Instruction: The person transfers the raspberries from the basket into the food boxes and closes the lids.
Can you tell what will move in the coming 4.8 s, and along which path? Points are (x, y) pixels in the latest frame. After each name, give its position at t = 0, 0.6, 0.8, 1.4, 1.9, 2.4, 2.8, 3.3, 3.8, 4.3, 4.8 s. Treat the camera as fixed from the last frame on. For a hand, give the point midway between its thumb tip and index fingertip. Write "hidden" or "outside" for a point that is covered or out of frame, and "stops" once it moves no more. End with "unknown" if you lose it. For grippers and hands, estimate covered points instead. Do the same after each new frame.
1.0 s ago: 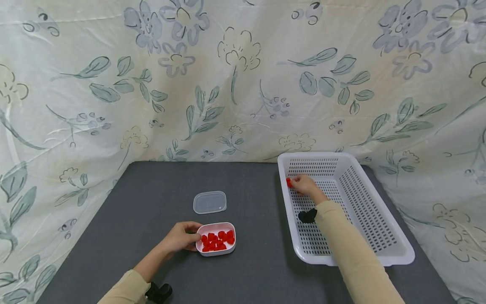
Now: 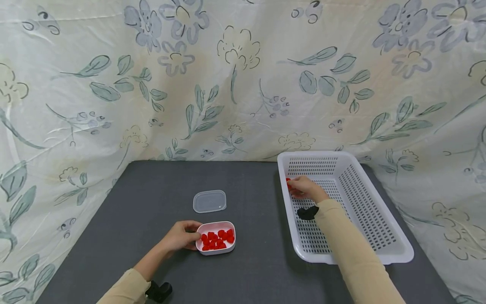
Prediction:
red raspberry: (289, 186) (292, 179) (291, 176) (273, 172) (243, 196) (227, 223) hidden hidden hidden hidden hidden
right hand: (290, 184) (293, 178) (292, 173) (272, 171) (241, 196) (223, 224) (221, 234) (222, 232) (234, 198) (264, 164) (288, 163)

